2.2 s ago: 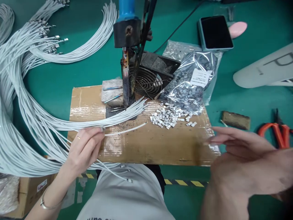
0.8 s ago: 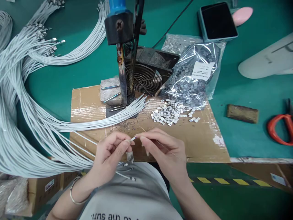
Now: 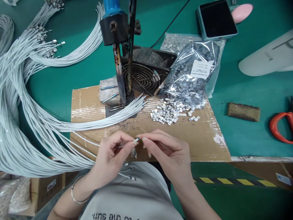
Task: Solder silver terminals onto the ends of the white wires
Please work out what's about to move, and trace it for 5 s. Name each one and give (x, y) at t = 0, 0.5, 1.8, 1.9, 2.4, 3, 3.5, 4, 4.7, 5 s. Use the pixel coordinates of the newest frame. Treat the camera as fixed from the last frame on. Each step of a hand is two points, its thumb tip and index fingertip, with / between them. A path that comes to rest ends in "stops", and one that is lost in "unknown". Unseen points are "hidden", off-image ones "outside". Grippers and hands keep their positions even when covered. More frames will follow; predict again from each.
white wire: (118, 147) (120, 146) (119, 143) (119, 144) (119, 140) (120, 140) (119, 145) (115, 143) (118, 141) (112, 135)
thin solder wire: (163, 145) (163, 147) (164, 153) (163, 153) (163, 141) (161, 145) (161, 147) (154, 154) (156, 148) (185, 135)
left hand: (135, 140)/(135, 147) (137, 142)/(135, 147) (137, 147)/(134, 155) (137, 148)/(135, 155) (137, 141)/(134, 148) (133, 138)/(134, 143) (132, 140)/(133, 145) (134, 131)/(130, 137) (134, 138)/(132, 142) (125, 129)/(126, 132)
right hand: (143, 137)/(137, 138) (141, 140)/(136, 138) (143, 148)/(140, 151) (144, 149)/(139, 152) (142, 136)/(139, 138) (140, 138)/(136, 139) (136, 137)/(137, 144) (135, 138)/(130, 137) (137, 134)/(136, 143) (159, 110)/(157, 117)

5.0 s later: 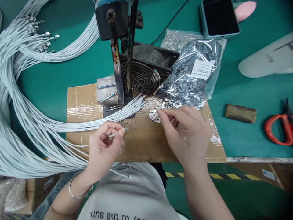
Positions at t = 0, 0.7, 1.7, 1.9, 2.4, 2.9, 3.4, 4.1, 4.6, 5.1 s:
white wire: (109, 136) (110, 136) (111, 136) (112, 139) (113, 139) (113, 139) (113, 136) (109, 126) (109, 124) (108, 123)
thin solder wire: (184, 137) (176, 133) (172, 138) (169, 141) (166, 146) (165, 146) (165, 149) (158, 142) (155, 137) (154, 136)
small silver terminal: hidden (151, 114) (144, 126) (139, 129) (133, 131) (134, 132) (133, 129) (127, 118) (126, 115) (126, 113)
left hand: (123, 130)/(124, 133) (123, 128)/(124, 133) (125, 130)/(125, 135) (126, 132)/(125, 136) (126, 133)/(125, 137) (127, 134)/(126, 139) (127, 133)/(127, 136) (123, 121)/(121, 123) (122, 120)/(121, 122) (122, 118)/(121, 120)
right hand: (158, 111)/(156, 118) (155, 111)/(152, 114) (143, 122)/(144, 127) (139, 123)/(141, 130) (131, 127)/(140, 136) (132, 127)/(140, 137) (140, 125)/(137, 126) (140, 127)/(144, 133) (135, 125)/(139, 129) (135, 123)/(138, 127)

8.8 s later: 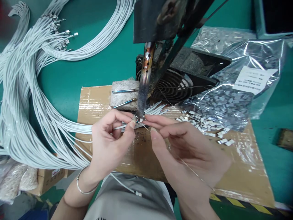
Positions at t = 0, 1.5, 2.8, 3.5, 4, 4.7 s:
white wire: (118, 128) (118, 128) (118, 128) (118, 128) (119, 133) (118, 150)
thin solder wire: (177, 156) (177, 157) (177, 156) (176, 157) (193, 160) (207, 175)
small silver terminal: (141, 119) (142, 120) (142, 121) (141, 122) (142, 126) (141, 139)
left hand: (134, 123)/(133, 127) (135, 124)/(134, 128) (136, 124)/(136, 128) (134, 125)/(135, 129) (136, 129)/(134, 134) (135, 142)/(134, 146)
right hand: (149, 131)/(153, 139) (150, 131)/(153, 139) (151, 128)/(153, 138) (148, 132)/(151, 139) (166, 129)/(169, 137) (178, 135)/(174, 137)

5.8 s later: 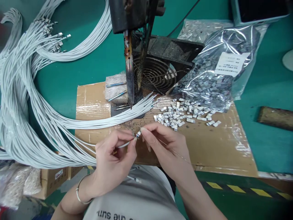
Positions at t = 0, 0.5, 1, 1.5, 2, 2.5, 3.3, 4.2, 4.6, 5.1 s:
white wire: (121, 147) (125, 156) (126, 154) stops
thin solder wire: (171, 149) (221, 135) (215, 136) (210, 135) (209, 139) (177, 156) (174, 153) (176, 153) (181, 158) (179, 156)
small silver terminal: (139, 134) (147, 158) (147, 154) stops
white wire: hidden hidden (126, 124) (134, 145) (142, 142) (123, 155) (123, 151) (126, 149) (125, 152) (126, 153)
white wire: hidden hidden (125, 123) (134, 145) (134, 126) stops
left hand: (133, 140)/(133, 143) (133, 157)/(138, 159) (105, 131)/(109, 130) (129, 148)/(133, 143) (133, 144)/(145, 143) (143, 147)/(141, 153) (140, 142)/(138, 150) (142, 148)/(139, 153) (141, 148)/(139, 156) (141, 144)/(138, 155)
right hand: (141, 128)/(141, 140) (243, 117)/(189, 124) (223, 119)/(184, 124) (212, 123)/(177, 126) (212, 127)/(177, 131) (145, 146)/(146, 147) (146, 142)/(142, 145) (147, 147)/(146, 151) (147, 149)/(146, 158) (146, 145)/(148, 157)

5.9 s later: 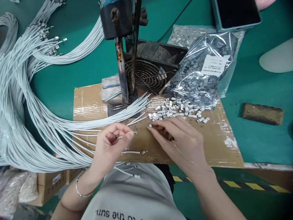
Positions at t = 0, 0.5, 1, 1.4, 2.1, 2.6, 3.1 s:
thin solder wire: (177, 149) (181, 151) (186, 149) (175, 145) (175, 145) (175, 146) (161, 137)
white wire: (118, 138) (118, 138) (118, 138) (120, 141) (120, 141) (118, 131) (113, 123)
small silver terminal: (150, 126) (154, 126) (146, 134) (142, 138) (142, 139) (138, 125) (130, 116)
left hand: (132, 132)/(131, 136) (131, 133)/(131, 136) (131, 136)/(131, 139) (134, 138)/(133, 142) (133, 138)/(134, 142) (130, 128)/(130, 131) (126, 119)/(125, 122)
right hand: (152, 125)/(152, 127) (157, 127)/(154, 127) (147, 130)/(146, 134) (144, 133)/(141, 138) (142, 135)/(141, 138) (162, 126)/(154, 121) (140, 121)/(143, 129)

